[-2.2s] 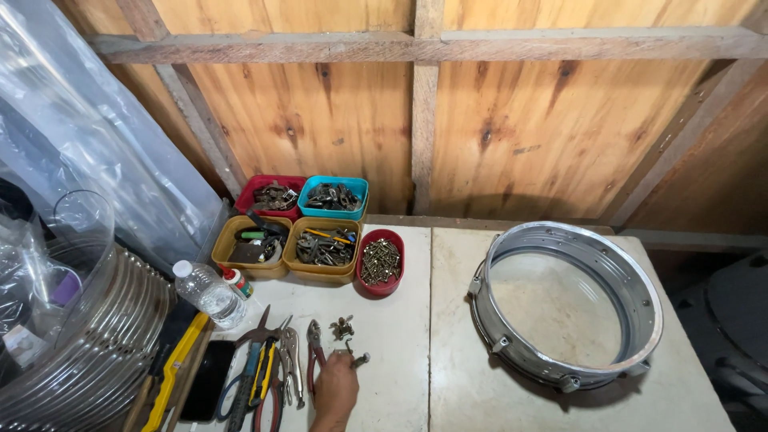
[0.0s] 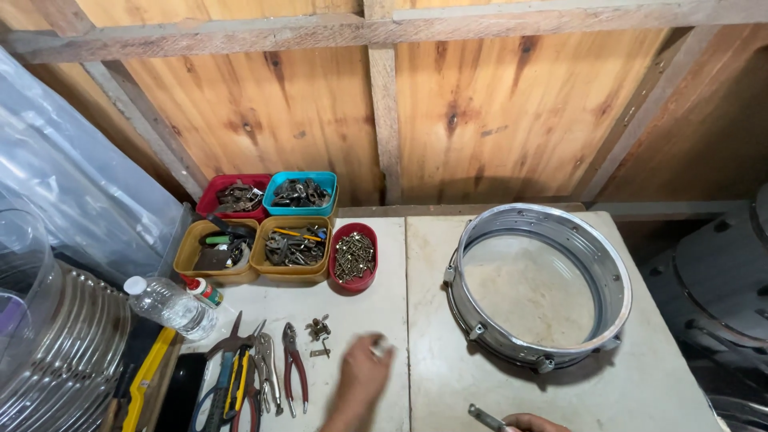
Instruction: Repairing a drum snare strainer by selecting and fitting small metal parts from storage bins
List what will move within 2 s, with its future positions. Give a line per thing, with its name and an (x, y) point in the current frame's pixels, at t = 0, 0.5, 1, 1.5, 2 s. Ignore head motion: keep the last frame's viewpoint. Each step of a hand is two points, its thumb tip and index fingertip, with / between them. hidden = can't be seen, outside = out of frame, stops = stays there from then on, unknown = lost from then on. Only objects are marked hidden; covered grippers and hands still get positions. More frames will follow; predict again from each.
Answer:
dark worn snare strainer body: (318, 328) (322, 315) (449, 355) (508, 387) (504, 385)
flat dark metal strip: hidden hidden (498, 385) (513, 356) (496, 402)
left hand: (390, 348)/(383, 336) (322, 319)/(322, 316) (436, 359)/(427, 368) (495, 417)/(481, 416) (496, 422)/(484, 419)

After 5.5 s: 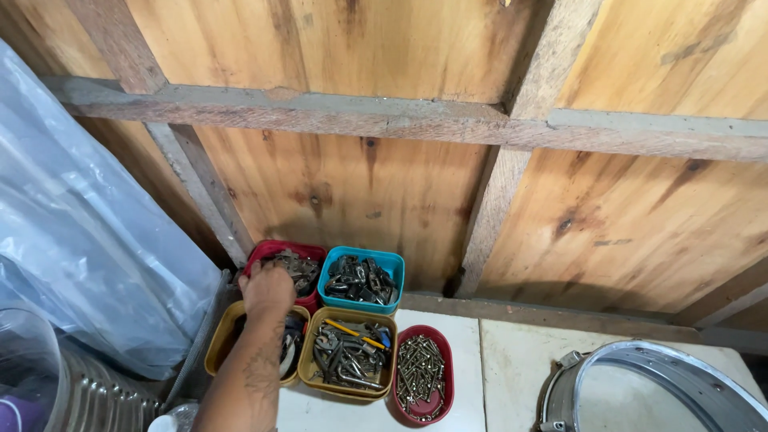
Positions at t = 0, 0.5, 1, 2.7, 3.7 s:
chrome snare strainer with lever: hidden (338, 309) outside outside outside
left hand: (282, 284)/(281, 274) (320, 320)/(322, 310) outside unknown

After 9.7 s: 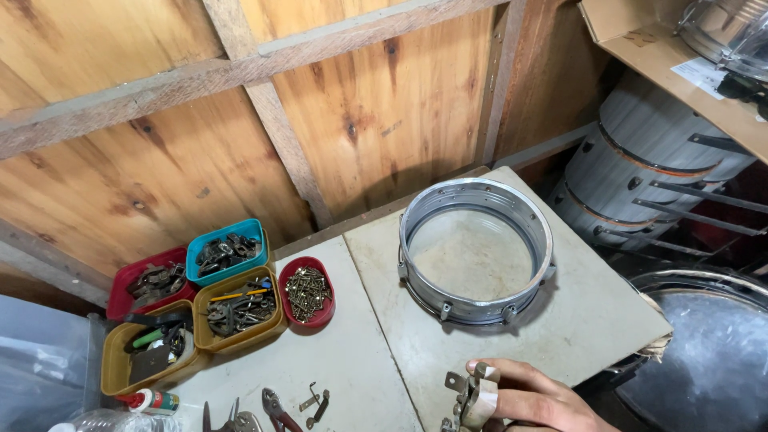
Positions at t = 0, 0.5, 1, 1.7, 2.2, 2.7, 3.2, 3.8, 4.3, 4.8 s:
dark worn snare strainer body: hidden (427, 417) (379, 427) (354, 428) (354, 428) (354, 428) hidden hidden hidden hidden
chrome snare strainer with lever: (476, 397) (483, 341) (480, 359) (463, 374) (451, 387) (458, 396) (459, 399) (457, 398) (451, 396) (449, 402)
right hand: outside/(479, 399) (489, 365)/(512, 334) (494, 365)/(476, 337) (480, 358)/(460, 348) (473, 379)/(454, 358) (474, 393)/(466, 358) (473, 420)/(461, 376) (470, 420)/(459, 378) (465, 415)/(456, 374) (463, 421)/(451, 379)

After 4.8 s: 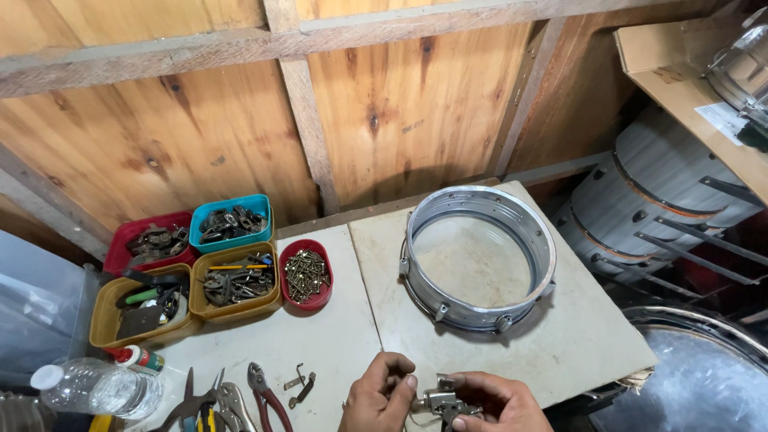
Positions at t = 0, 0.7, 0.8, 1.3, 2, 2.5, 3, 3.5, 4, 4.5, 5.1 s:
left hand: (410, 379)/(411, 374) (420, 401)/(418, 407) (417, 384)/(414, 417) (416, 390)/(420, 385) (413, 402)/(415, 376) (419, 414)/(421, 391) (412, 390)/(416, 388) (418, 408)/(419, 397) (415, 391)/(418, 405) (411, 381)/(397, 421) (416, 405)/(410, 394)
right hand: (453, 421)/(445, 379) (456, 421)/(450, 380) (456, 424)/(448, 382) (454, 424)/(448, 384) (453, 419)/(447, 380) (458, 411)/(462, 384) (454, 414)/(459, 392) (461, 412)/(463, 393) (464, 409)/(472, 395) stops

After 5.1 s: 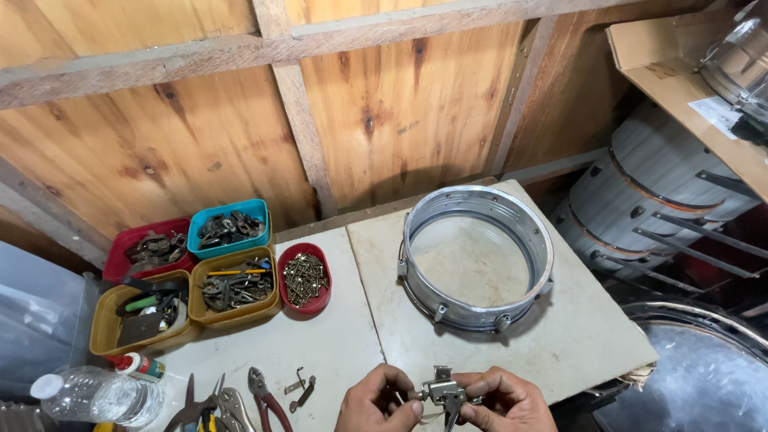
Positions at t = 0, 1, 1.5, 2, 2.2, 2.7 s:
left hand: (416, 405)/(410, 394) (417, 387)/(405, 424) (417, 392)/(406, 431) unknown
right hand: (463, 409)/(471, 396) (473, 393)/(463, 362) (471, 400)/(462, 366) (471, 404)/(466, 357) (464, 414)/(461, 363) (462, 407)/(451, 368)

